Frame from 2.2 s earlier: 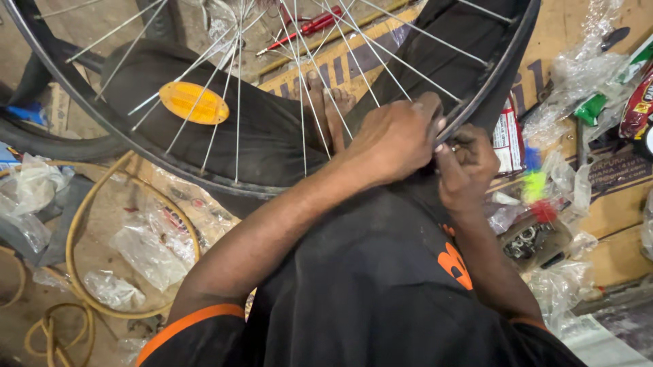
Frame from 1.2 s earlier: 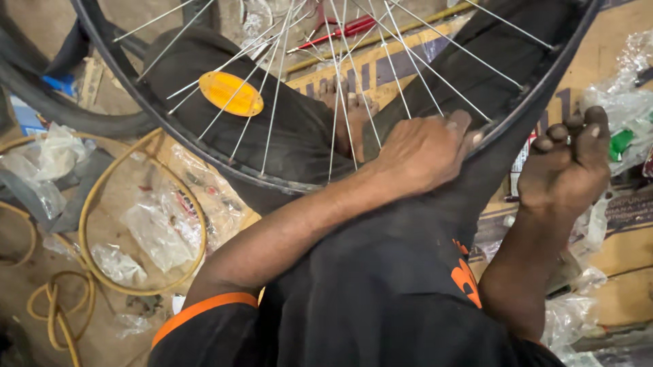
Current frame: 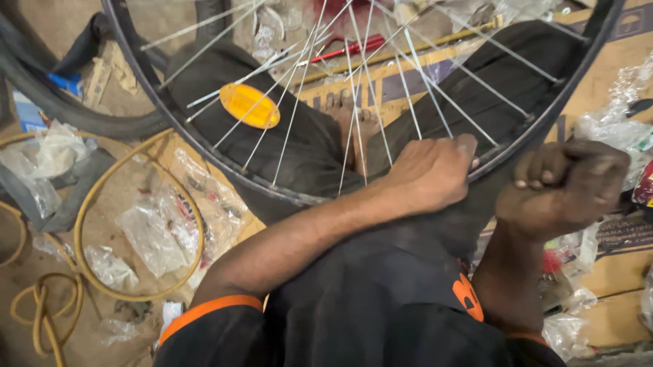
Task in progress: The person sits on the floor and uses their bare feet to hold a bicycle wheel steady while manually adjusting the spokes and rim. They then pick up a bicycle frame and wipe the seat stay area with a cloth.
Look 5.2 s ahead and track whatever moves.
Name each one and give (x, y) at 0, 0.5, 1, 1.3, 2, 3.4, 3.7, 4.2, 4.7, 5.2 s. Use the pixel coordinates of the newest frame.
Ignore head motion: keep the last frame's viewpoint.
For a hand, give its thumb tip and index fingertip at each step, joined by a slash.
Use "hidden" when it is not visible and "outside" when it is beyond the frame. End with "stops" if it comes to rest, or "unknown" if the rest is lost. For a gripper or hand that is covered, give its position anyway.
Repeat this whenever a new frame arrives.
spoked bicycle wheel with orange reflector: (357, 66) (370, 3) (369, 23) (355, 27) (374, 41) (371, 92) (367, 93) (366, 95) (363, 75) (343, 68)
left hand: (467, 162)/(461, 154) (472, 170)/(480, 152) outside outside outside (334, 47)/(320, 57) (313, 149)/(291, 127) (291, 160)/(295, 148) (291, 163)/(292, 143) (411, 199)/(433, 174)
right hand: (612, 164)/(572, 158) (583, 126)/(564, 124) (570, 125)/(555, 122) (614, 158)/(599, 143) (376, 33)/(352, 54) (367, 60)/(347, 77) (361, 63)/(346, 88) (389, 64)/(374, 85) (385, 165)/(369, 139) (385, 162)/(374, 159)

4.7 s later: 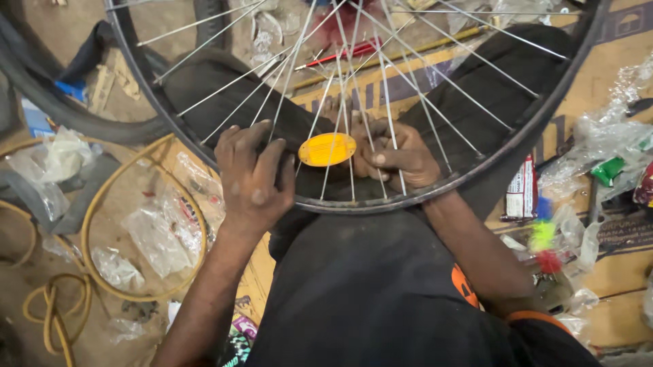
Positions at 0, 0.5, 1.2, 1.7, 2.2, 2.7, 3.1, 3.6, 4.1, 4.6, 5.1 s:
spoked bicycle wheel with orange reflector: (352, 66) (333, 62) (340, 90) (327, 78) (330, 91) (334, 94) (330, 94) (324, 100) (331, 96) stops
left hand: (287, 158)/(286, 138) (407, 187)/(427, 160) (407, 193)/(399, 183) (392, 198)/(389, 188) (392, 208)/(398, 198) (432, 190)/(445, 186) (445, 180)/(452, 169) (439, 188)/(455, 181) (458, 181)/(459, 180) (457, 182)/(465, 181) (457, 183)/(464, 183)
right hand: (380, 155)/(363, 130) (382, 153)/(371, 151) (568, 200)/(572, 188) (534, 151)/(521, 141) (564, 163)/(556, 148) (626, 145)/(634, 127) (538, 208)/(537, 207) (471, 202)/(488, 205) (452, 201)/(468, 207) (455, 200)/(475, 203) (453, 198)/(476, 202)

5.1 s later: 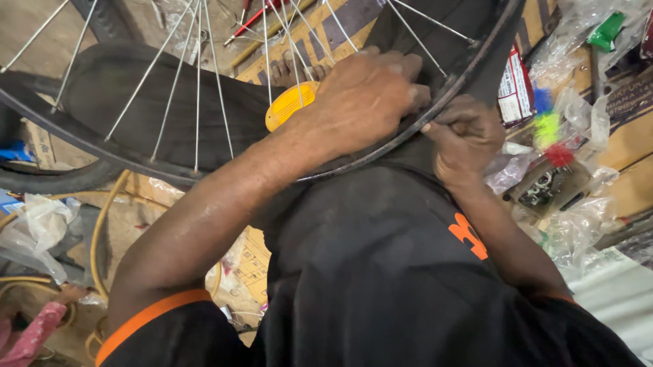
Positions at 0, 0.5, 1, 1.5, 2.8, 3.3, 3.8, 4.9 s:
spoked bicycle wheel with orange reflector: (245, 61) (244, 60) (244, 57) (231, 10) (281, 9) (286, 8) (269, 7) (230, 44)
left hand: (412, 106)/(421, 104) (408, 109)/(418, 107) (406, 109)/(410, 103) (389, 101)/(386, 82) (410, 108)/(409, 98) (402, 109)/(402, 99) (405, 118)/(400, 102) (405, 111)/(401, 94)
right hand: (422, 123)/(445, 118) (421, 124)/(441, 121) (419, 123)/(437, 118) (415, 118)/(420, 116) (428, 107)/(430, 104) (429, 110)/(438, 99) (428, 111)/(431, 112) (417, 119)/(422, 116)

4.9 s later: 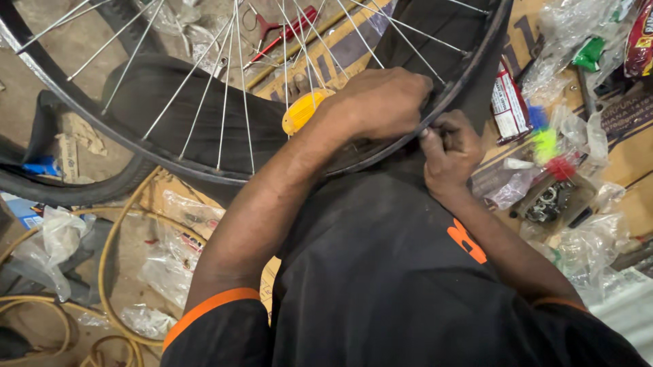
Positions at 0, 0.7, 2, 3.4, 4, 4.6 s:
spoked bicycle wheel with orange reflector: (255, 61) (259, 22) outside (256, 6) (243, 35) (223, 9)
left hand: (416, 117)/(411, 104) (421, 112)/(414, 105) outside outside (350, 27)/outside (373, 47)/(383, 4)
right hand: (426, 128)/(431, 124) (440, 122)/(450, 114) outside (382, 68)/(377, 48) (389, 41)/(389, 25) (396, 45)/(403, 36)

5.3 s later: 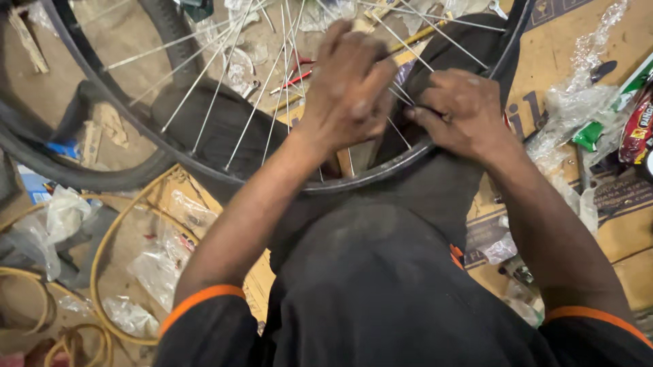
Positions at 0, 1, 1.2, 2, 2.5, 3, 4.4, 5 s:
spoked bicycle wheel with orange reflector: (286, 61) (265, 50) (280, 49) (309, 21) (296, 22) (254, 61) (282, 77) (280, 80)
left hand: (379, 90)/(387, 72) (406, 98)/(406, 86) (386, 81)/(396, 53) (369, 73)/(376, 40) (367, 70)/(381, 44) (387, 96)/(382, 70) (398, 112)/(380, 92) (399, 113)/(384, 90)
right hand: (408, 110)/(424, 105) (496, 30)/(496, 41) unknown

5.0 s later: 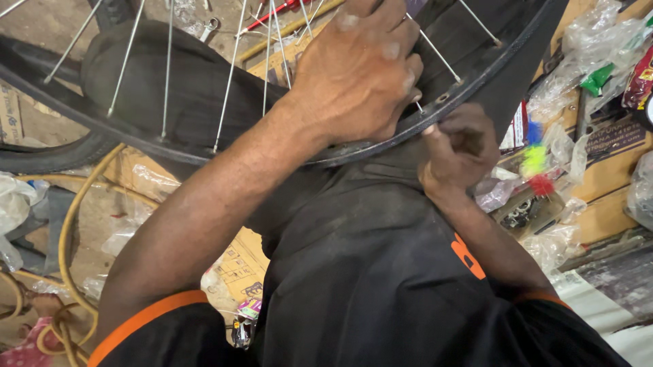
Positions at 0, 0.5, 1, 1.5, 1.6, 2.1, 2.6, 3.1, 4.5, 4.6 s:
spoked bicycle wheel with orange reflector: (260, 56) (255, 38) (273, 12) (265, 22) (266, 23) outside (261, 2) (276, 14) outside outside
left hand: (414, 102)/(396, 72) (414, 102)/(406, 94) (417, 108)/(419, 103) (423, 103)/(419, 99) (424, 106)/(423, 104) (419, 110)/(414, 102) (415, 112)/(407, 102) (418, 112)/(409, 104) (430, 85)/(422, 72) (431, 80)/(420, 71)
right hand: (424, 124)/(445, 128) (423, 122)/(441, 123) (431, 120)/(451, 125) (424, 123)/(443, 127) (425, 124)/(445, 128) (427, 120)/(445, 120) (430, 122)/(449, 118) (432, 120)/(456, 115) (432, 102)/(436, 98) (428, 103)/(435, 96)

